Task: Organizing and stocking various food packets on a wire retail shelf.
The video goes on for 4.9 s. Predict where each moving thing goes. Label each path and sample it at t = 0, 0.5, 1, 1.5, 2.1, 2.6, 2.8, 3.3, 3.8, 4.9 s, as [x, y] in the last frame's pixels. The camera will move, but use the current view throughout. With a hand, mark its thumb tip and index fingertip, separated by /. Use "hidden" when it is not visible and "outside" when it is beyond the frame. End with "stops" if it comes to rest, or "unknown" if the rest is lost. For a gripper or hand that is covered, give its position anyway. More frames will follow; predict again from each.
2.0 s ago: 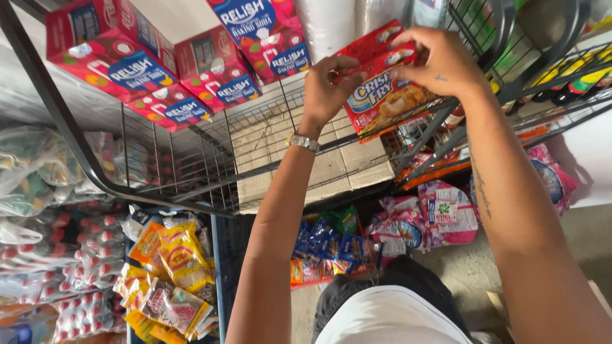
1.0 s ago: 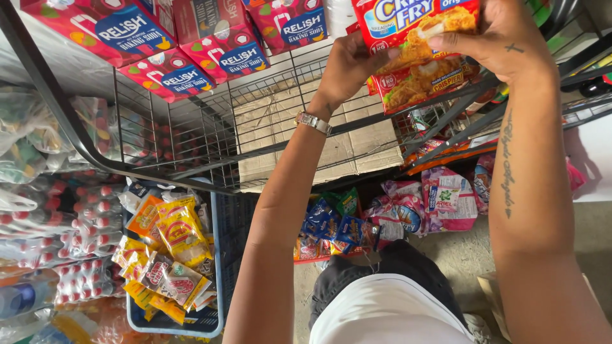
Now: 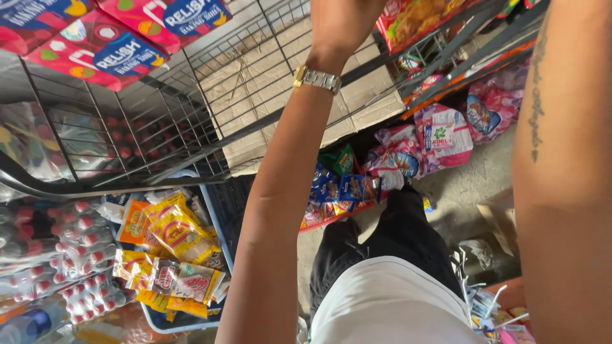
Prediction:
red Crispy Fry packet: [421, 15] [421, 15] [421, 15] [421, 15] [421, 15] [421, 15] [421, 15] [421, 15] [421, 15] outside
right hand: [430, 10]/outside outside outside unknown

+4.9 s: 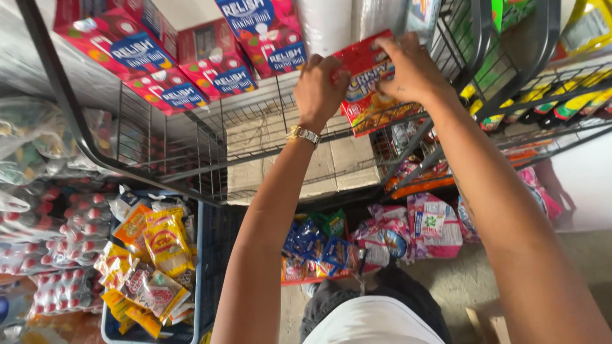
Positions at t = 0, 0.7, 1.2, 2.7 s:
red Crispy Fry packet: [375, 84] [374, 81] [366, 51] [372, 72]
left hand: [345, 74]/[340, 67] [352, 71]/[338, 56] [345, 72]/[341, 60] [360, 88]/[359, 77]
right hand: [379, 89]/[377, 43] [395, 51]/[396, 47] [381, 76]/[385, 54] [382, 84]/[379, 54]

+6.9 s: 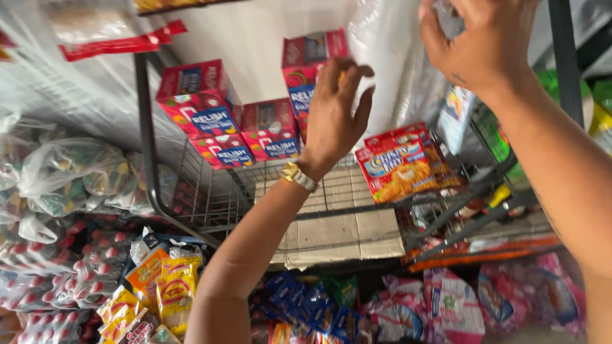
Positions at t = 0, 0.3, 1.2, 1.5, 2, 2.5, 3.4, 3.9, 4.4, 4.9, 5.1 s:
red Crispy Fry packet: [397, 169] [404, 163] [399, 133] [402, 145] [399, 139] [407, 148] [397, 162] [375, 88] outside outside outside
left hand: [367, 87]/[365, 68] [368, 150]/[370, 131] [380, 147]/[381, 141] [394, 166]/[393, 148] [393, 166]/[390, 145] [392, 154]/[392, 148] [387, 143]/[386, 140] [356, 50]/[354, 43] outside outside outside
right hand: [434, 27]/[449, 29] [410, 137]/[411, 129] [423, 137]/[423, 125] [408, 158]/[411, 137] [407, 161]/[413, 138] [409, 166]/[408, 138] [404, 146]/[404, 139] [391, 48]/[395, 40] unknown

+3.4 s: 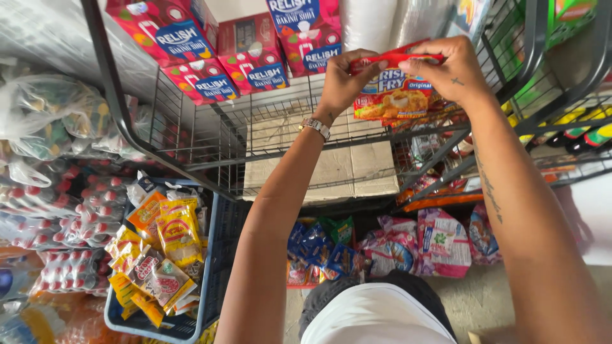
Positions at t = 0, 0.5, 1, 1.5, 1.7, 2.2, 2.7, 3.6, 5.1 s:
red Crispy Fry packet: [394, 86] outside outside outside outside outside outside hidden hidden
red Crispy Fry packet: [411, 76] [411, 76] [411, 76] [411, 76] [411, 76] [411, 76] [411, 76] [420, 65] [428, 4]
left hand: [384, 66]/[384, 62] outside unknown
right hand: [403, 68]/[404, 59] outside unknown

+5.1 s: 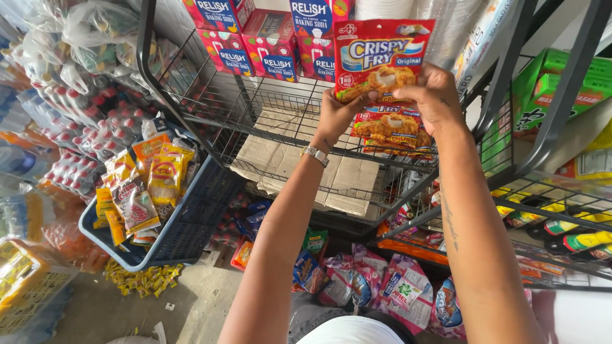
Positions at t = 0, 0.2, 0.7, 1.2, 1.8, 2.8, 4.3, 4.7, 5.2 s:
red Crispy Fry packet: [381, 61] [385, 74] [384, 78] [363, 93] outside outside hidden hidden hidden
red Crispy Fry packet: [387, 122] [387, 122] [387, 122] [387, 122] [387, 122] [387, 122] [390, 123] [390, 120] [396, 103]
left hand: [373, 96]/[371, 89] [373, 95]/[371, 88] [366, 87]/[368, 94] [349, 73]/[352, 70] outside outside [371, 90]/[374, 74] [367, 112]/[357, 106] [379, 108]/[384, 95]
right hand: [396, 87]/[400, 69] [399, 95]/[400, 82] [403, 93]/[401, 85] [381, 75]/[382, 69] outside outside [400, 99]/[408, 87] [388, 127]/[428, 92] [408, 97]/[415, 94]

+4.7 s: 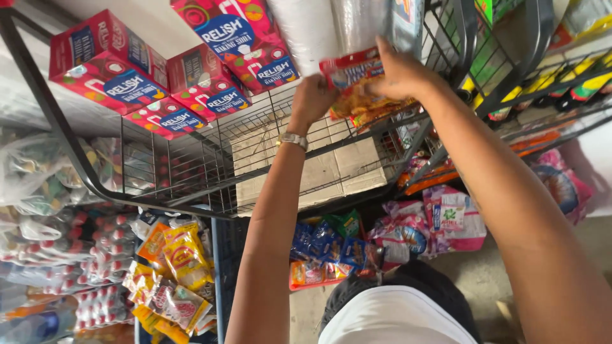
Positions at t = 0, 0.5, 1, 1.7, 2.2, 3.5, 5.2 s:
red Crispy Fry packet: [358, 84] [359, 66] [352, 65] [349, 81] [354, 88] outside hidden
left hand: [338, 91]/[325, 91] [355, 83]/[350, 68] [355, 87]/[350, 70] [331, 63]/[335, 58] [322, 61]/[323, 70] unknown
right hand: [367, 93]/[383, 38] [377, 57]/[381, 49] [370, 76]/[372, 57] [367, 92]/[367, 78] [369, 69]/[370, 64] unknown

